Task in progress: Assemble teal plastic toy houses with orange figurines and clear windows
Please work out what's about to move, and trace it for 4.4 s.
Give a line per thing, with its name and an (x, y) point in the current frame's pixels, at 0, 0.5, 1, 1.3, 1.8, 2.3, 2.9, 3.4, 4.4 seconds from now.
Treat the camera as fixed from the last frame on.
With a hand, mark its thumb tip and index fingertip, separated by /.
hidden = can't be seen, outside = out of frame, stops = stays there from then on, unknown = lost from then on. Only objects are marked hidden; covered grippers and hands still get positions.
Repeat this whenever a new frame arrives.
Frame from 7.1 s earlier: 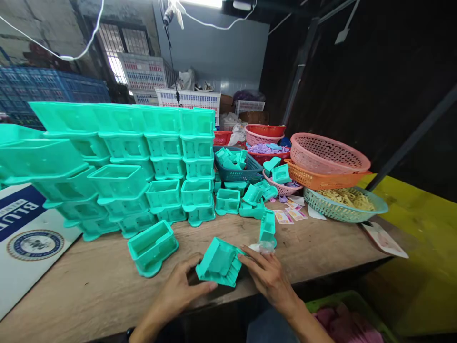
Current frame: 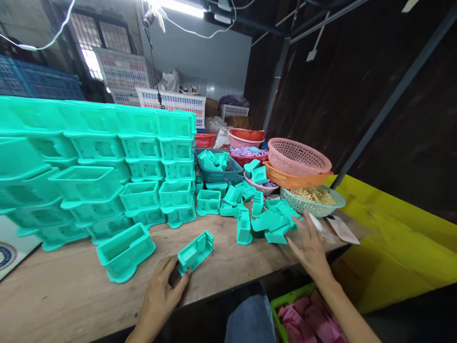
teal house half with inner block: (196, 252) (194, 252) (188, 255) (184, 263) (181, 264) (175, 266) (175, 268) (175, 269) (170, 267)
teal house half with ribbed wall: hidden hidden (247, 234) (216, 258) (203, 259) (197, 262) (194, 267) (194, 268) (189, 271)
bunch of teal plastic house parts: (277, 222) (258, 219) stops
small white glue bottle: (316, 222) (295, 222) (271, 222) (227, 237) (219, 275) (213, 259) (206, 242) (206, 243) (205, 246)
left hand: (188, 268)/(186, 260) (188, 267)/(185, 261) (191, 277)/(181, 274) (184, 295)/(168, 264) (197, 297)/(177, 235) (189, 301)/(177, 243) (190, 300)/(173, 246) stops
right hand: (289, 235)/(290, 215) (290, 211)/(293, 211) (262, 250)/(256, 253) (229, 266)/(214, 263) (212, 289)/(212, 260) (198, 291)/(203, 232) (192, 305)/(193, 237) (191, 304)/(194, 238) (188, 303)/(196, 241)

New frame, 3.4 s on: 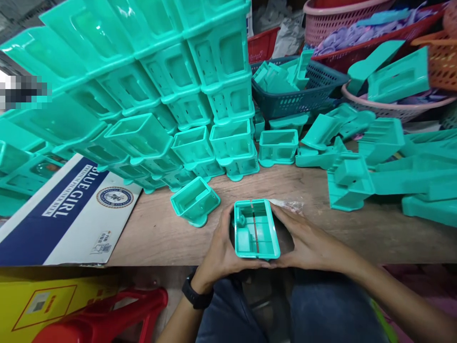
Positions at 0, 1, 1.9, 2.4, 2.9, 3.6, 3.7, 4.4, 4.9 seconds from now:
teal house half with ribbed wall: (267, 230) (261, 230) (259, 231) (260, 232) (258, 233) (260, 234) (261, 233) (263, 231) (260, 234)
small white glue bottle: (281, 204) (279, 206) (279, 208) (278, 208) (280, 212) hidden hidden hidden (266, 192)
left hand: (274, 270)/(241, 203) (274, 278)/(237, 202) (278, 265)/(232, 207) (277, 264)/(232, 206) (269, 260)/(234, 204) (269, 261)/(237, 204) stops
right hand: (268, 262)/(265, 196) (262, 256)/(268, 202) (262, 256)/(267, 203) (262, 256)/(264, 203) (262, 252)/(265, 204) (252, 213)/(260, 221) (258, 213)/(267, 218) (254, 210)/(264, 212) (246, 193)/(267, 215)

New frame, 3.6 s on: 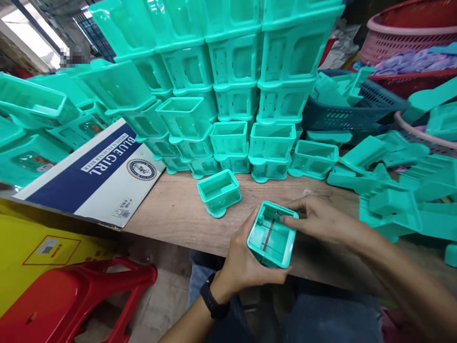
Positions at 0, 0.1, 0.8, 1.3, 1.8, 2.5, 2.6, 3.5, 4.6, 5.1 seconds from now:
teal house half with inner block: (261, 231) (262, 232) (264, 230) (265, 232) (265, 231) (263, 227) (262, 230) (265, 229) (272, 240) (272, 239)
teal house half with ribbed wall: (282, 240) (283, 240) (286, 238) (284, 241) (288, 241) (285, 237) (283, 238) (288, 239) (286, 262) (285, 262)
small white glue bottle: hidden hidden hidden (302, 201) (277, 200) (277, 198) (287, 201) hidden (276, 213) (277, 214)
left hand: (289, 270)/(263, 206) (289, 271)/(260, 205) (290, 272)/(266, 205) (292, 272)/(265, 205) (291, 274)/(266, 204) (290, 268)/(268, 204) (289, 266)/(265, 205) (291, 270)/(265, 205) (288, 296)/(265, 229) (287, 277)/(264, 229)
right hand: (277, 217)/(283, 228) (282, 220)/(292, 227) (277, 215)/(287, 221) (281, 196)/(294, 224) (294, 209)/(288, 202) (302, 199)/(277, 202) (294, 195)/(276, 207) (281, 217)/(283, 220) (303, 221)/(269, 218) unknown

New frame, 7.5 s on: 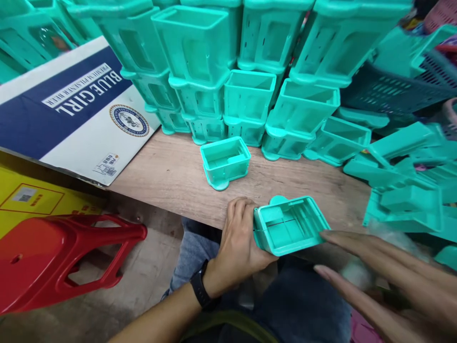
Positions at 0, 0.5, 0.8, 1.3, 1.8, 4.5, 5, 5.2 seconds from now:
teal house half with inner block: (284, 215) (282, 214) (282, 215) (284, 217) (298, 219) hidden hidden hidden
teal house half with ribbed wall: (293, 237) (295, 238) (292, 238) (293, 240) (306, 246) hidden hidden hidden
small white glue bottle: hidden hidden hidden (365, 322) (399, 255) hidden hidden hidden
left hand: (279, 246)/(266, 216) (281, 247)/(267, 216) (280, 243)/(267, 217) (275, 240)/(267, 215) (310, 264)/(278, 195) unknown

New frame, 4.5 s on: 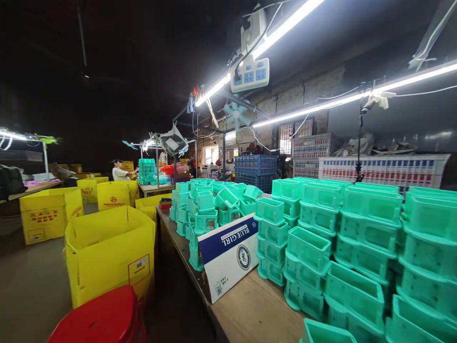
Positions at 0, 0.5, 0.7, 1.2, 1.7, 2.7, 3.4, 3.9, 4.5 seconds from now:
assembled teal toy house: (327, 333) (327, 333) (327, 333) (327, 333) (327, 333) (309, 337) (275, 306) (260, 280) (263, 275)
teal house half with inner block: hidden hidden hidden outside outside outside outside (299, 307) (293, 300)
teal house half with ribbed wall: hidden hidden hidden outside hidden outside outside (296, 325) (293, 321)

